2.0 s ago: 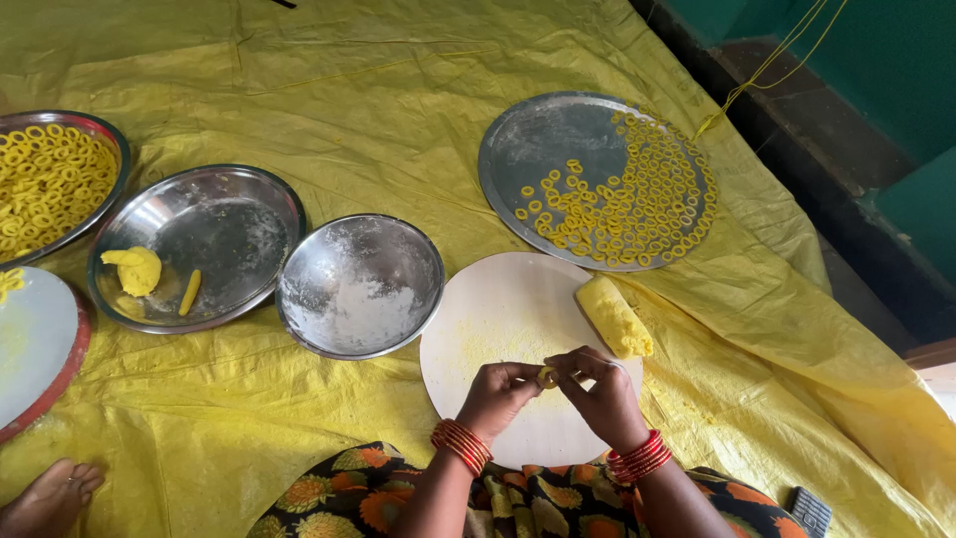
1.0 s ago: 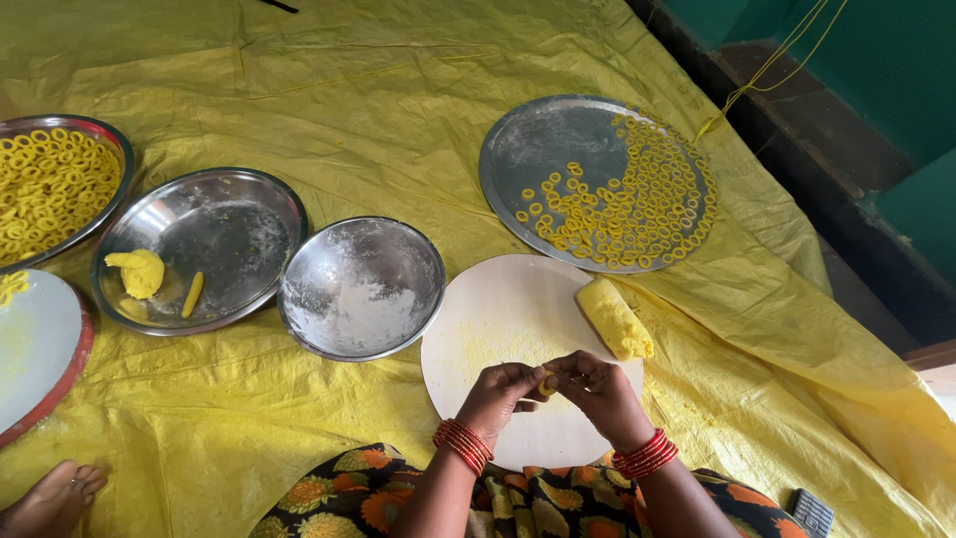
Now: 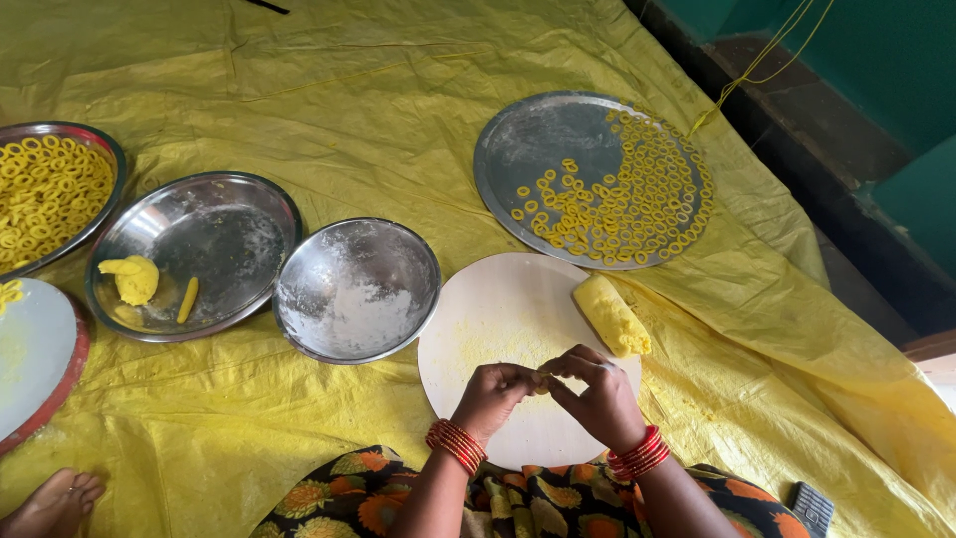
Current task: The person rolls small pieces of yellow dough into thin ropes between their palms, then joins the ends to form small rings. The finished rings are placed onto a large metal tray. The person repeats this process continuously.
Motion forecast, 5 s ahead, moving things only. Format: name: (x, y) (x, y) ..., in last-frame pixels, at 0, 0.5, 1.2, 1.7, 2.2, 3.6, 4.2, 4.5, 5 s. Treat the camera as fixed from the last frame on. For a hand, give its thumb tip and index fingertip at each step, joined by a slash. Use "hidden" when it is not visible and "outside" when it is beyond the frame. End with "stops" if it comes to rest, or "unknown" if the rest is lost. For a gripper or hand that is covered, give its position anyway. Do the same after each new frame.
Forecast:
small yellow dough ring: (539, 381) (542, 378) (541, 377) (539, 379) (538, 384) (544, 373) (538, 380) (548, 359) (630, 172)
left hand: (536, 379)/(544, 384) (544, 379)/(541, 381) (531, 363)/(536, 385) (537, 365)/(539, 379) (537, 368)/(540, 384) (524, 353)/(538, 370) (524, 366)/(533, 387) (528, 352)/(518, 336) (525, 349)/(519, 337)
right hand: (547, 381)/(545, 368) (550, 380)/(545, 361) (553, 376)/(545, 362) (552, 371)/(542, 362) (548, 376)/(540, 368) (558, 360)/(545, 355) (544, 375)/(537, 366) (553, 367)/(558, 356) (645, 175)/(657, 151)

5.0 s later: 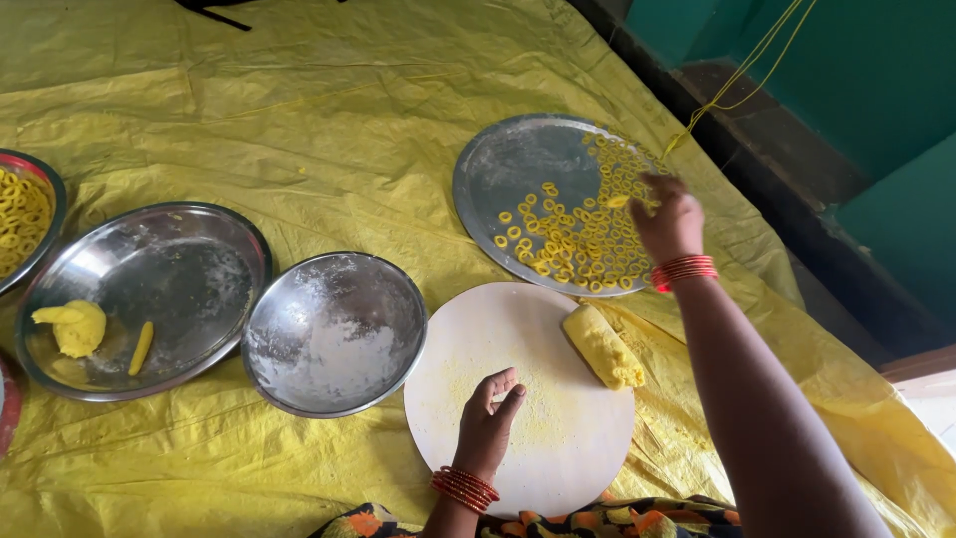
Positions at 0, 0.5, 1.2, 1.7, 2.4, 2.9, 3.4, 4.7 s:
small piece of yellow dough: hidden hidden hidden hidden hidden hidden (564, 375) (525, 400)
left hand: (521, 385)/(512, 371) (524, 388)/(517, 372) (516, 386)/(509, 369) (518, 386)/(513, 371) (518, 388)/(516, 374) (519, 387)/(517, 376) (536, 398)/(534, 381) (518, 396)/(525, 379)
right hand: (631, 206)/(642, 182) (637, 343)/(639, 335) (621, 365)/(635, 351) (642, 365)/(641, 362) (637, 378)/(639, 376) (637, 358)/(625, 348) (589, 376)/(572, 368) (608, 354)/(602, 341)

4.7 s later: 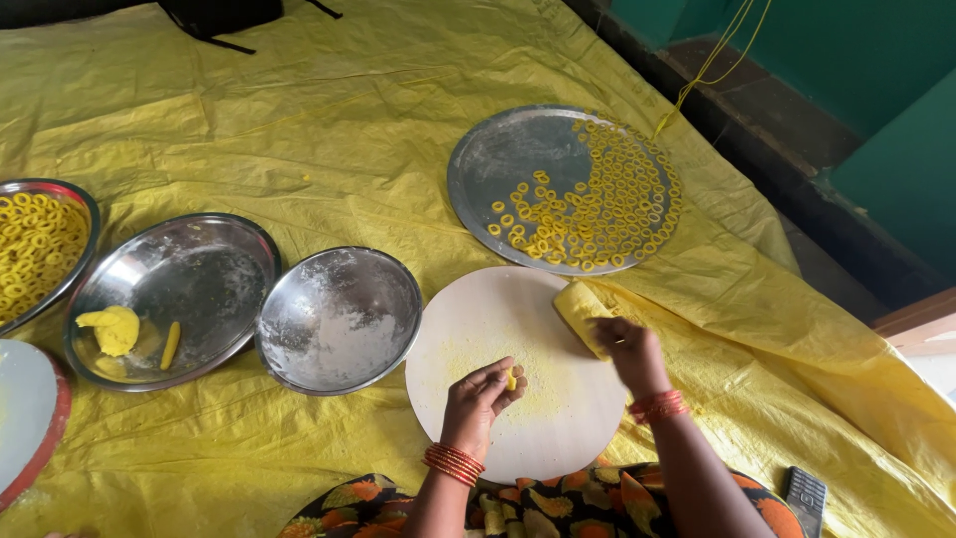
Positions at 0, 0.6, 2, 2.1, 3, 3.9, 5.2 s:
small piece of yellow dough: (511, 380) (510, 381) (531, 353) (530, 353) (469, 389) hidden (471, 393)
left hand: (504, 375)/(511, 360) (501, 374)/(510, 362) (470, 351)/(510, 339) (489, 363)/(515, 341) (399, 358)/(443, 314) (374, 376)/(424, 315) (408, 365)/(488, 328)
right hand: (596, 334)/(590, 322) (617, 342)/(615, 340) (540, 361)/(539, 344) (537, 363)/(536, 347) (477, 436)/(468, 391) (464, 506)/(456, 413) (482, 456)/(477, 364)

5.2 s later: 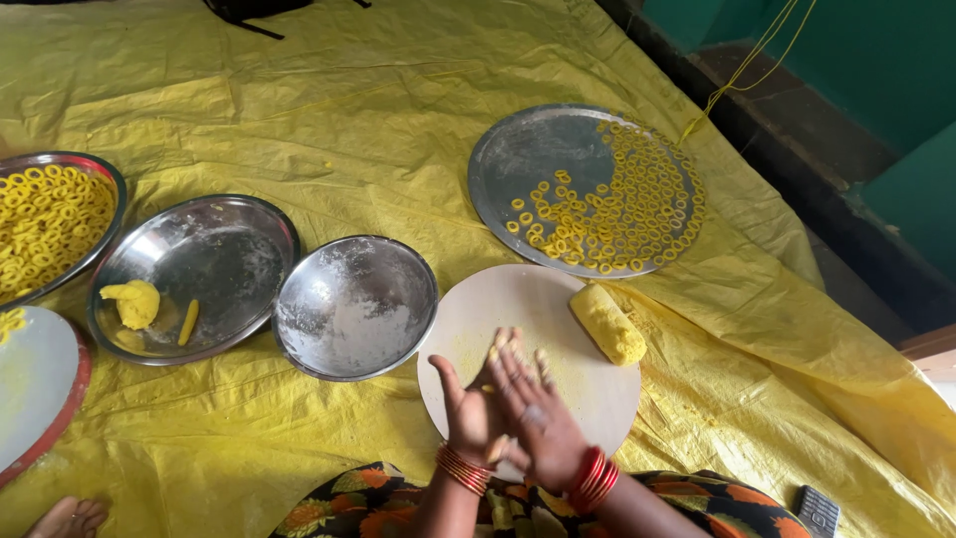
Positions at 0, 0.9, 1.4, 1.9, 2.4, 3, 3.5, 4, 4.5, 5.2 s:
small piece of yellow dough: (488, 389) (487, 387) (491, 382) (477, 388) hidden hidden (494, 392) (476, 391) (447, 401) (474, 408)
left hand: (427, 357)/(508, 325) (423, 367)/(489, 324) (422, 368)/(502, 331) (418, 358)/(486, 324) (415, 361)/(482, 332) (403, 358)/(472, 327) (418, 360)/(496, 324) (405, 357)/(479, 316) (381, 361)/(444, 306) (406, 358)/(473, 314)
right hand: (498, 451)/(495, 360) (489, 448)/(498, 353) (485, 444)/(498, 346) (479, 450)/(483, 360) (479, 479)/(474, 388) (479, 498)/(468, 403) (503, 426)/(508, 345) (479, 453)/(487, 353) (474, 508)/(465, 406) (513, 464)/(496, 378)

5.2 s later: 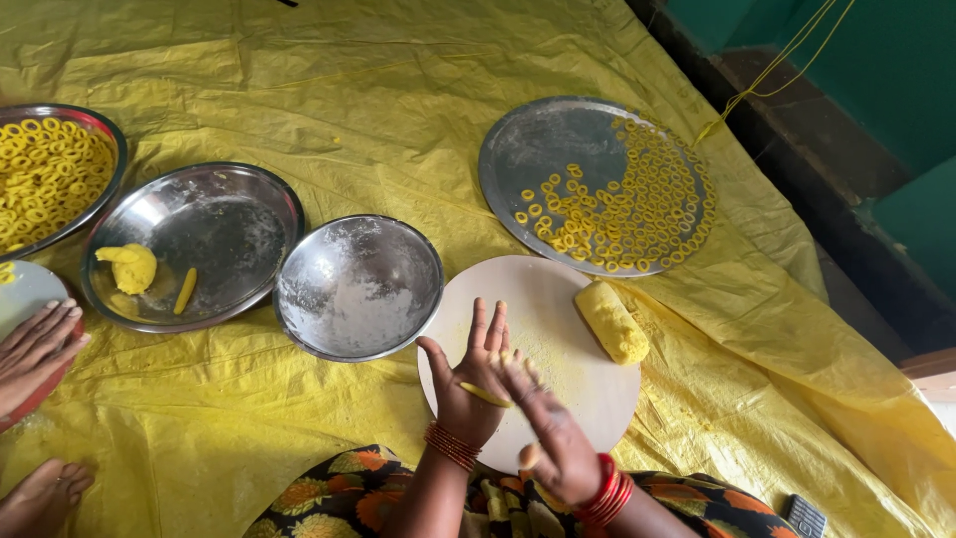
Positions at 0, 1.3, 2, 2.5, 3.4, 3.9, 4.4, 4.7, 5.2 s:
small piece of yellow dough: (484, 395) (473, 377) (472, 381) (489, 381) (458, 378) (480, 367) (494, 366) (526, 360) (517, 366)
left hand: (416, 340)/(485, 300) (412, 340)/(483, 295) (407, 345)/(473, 300) (413, 340)/(475, 298) (390, 345)/(455, 288) (400, 340)/(469, 293) (425, 329)/(480, 292) (514, 343)/(533, 341) (534, 365)/(539, 355)
right hand: (525, 453)/(509, 365) (510, 464)/(500, 370) (491, 477)/(482, 373) (522, 441)/(523, 345) (500, 478)/(495, 376) (513, 434)/(514, 347) (531, 378)/(535, 364) (553, 364)/(551, 349) (546, 374)/(546, 355)

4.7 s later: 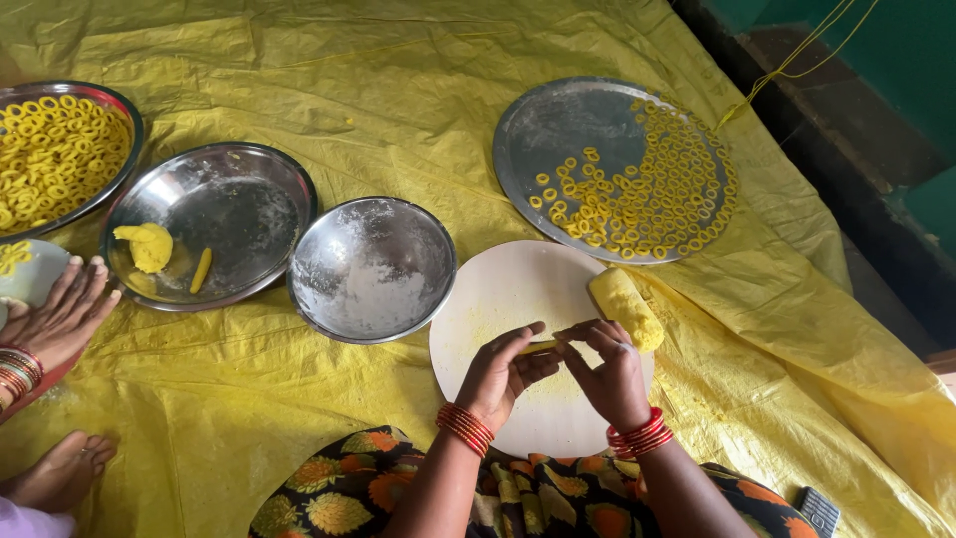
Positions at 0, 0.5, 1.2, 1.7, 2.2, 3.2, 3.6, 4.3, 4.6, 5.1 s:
small piece of yellow dough: (538, 347) (528, 353) (518, 346) (521, 333) (521, 334) (546, 362) (551, 364) (563, 356) (558, 354) hidden
left hand: (526, 329)/(544, 327) (545, 352)/(551, 342) (532, 341)/(536, 330) (518, 346)/(516, 312) (518, 348)/(518, 311) (499, 322)/(550, 327) (500, 320)/(560, 331) (554, 358)/(562, 346) (555, 359)/(563, 360) (515, 329)/(530, 311)
right hand: (565, 351)/(563, 336) (557, 361)/(558, 342) (663, 308)/(676, 307) (654, 324)/(647, 323) (661, 335)/(652, 330) (572, 353)/(571, 331) (585, 340)/(580, 328) (578, 361)/(578, 343) (582, 353)/(573, 326) (551, 362)/(550, 346)

